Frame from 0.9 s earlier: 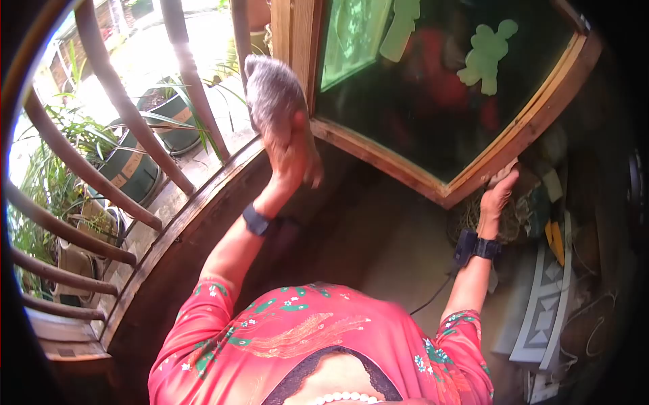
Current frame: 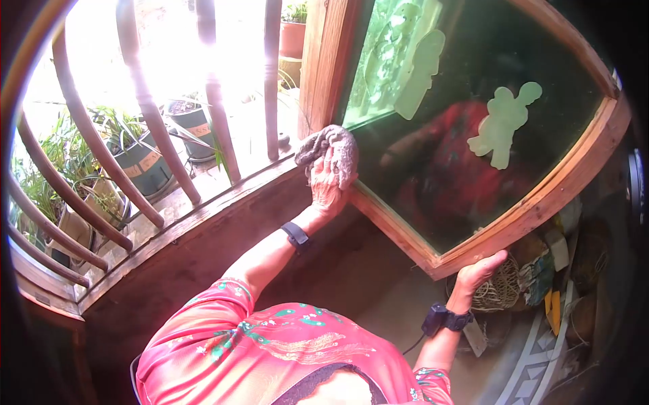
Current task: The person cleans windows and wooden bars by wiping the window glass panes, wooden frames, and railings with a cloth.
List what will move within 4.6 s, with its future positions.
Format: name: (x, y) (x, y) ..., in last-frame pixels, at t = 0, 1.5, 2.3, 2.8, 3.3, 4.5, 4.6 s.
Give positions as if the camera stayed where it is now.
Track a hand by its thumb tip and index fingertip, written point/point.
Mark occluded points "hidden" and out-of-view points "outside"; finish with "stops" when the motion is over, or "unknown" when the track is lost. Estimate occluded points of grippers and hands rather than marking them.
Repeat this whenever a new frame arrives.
gray cleaning cloth: (330, 152) (513, 52) (523, 117) (457, 142) (456, 192) (423, 224) (418, 229)
wooden window sash with green glass: (461, 116) (464, 99) (458, 97) (451, 98) (445, 130) (435, 147) (434, 147)
left hand: (355, 170)/(349, 149) (513, 93)/(544, 67) (520, 173)/(552, 150) (446, 169)/(482, 172) (447, 224)/(479, 213) (425, 256)/(451, 242) (414, 258)/(441, 248)
right hand: (502, 251)/(499, 238) (502, 249)/(500, 232) (492, 237)/(494, 225) (495, 233)/(500, 224) (498, 230)/(501, 219) (505, 234)/(499, 216) (506, 235)/(501, 217)

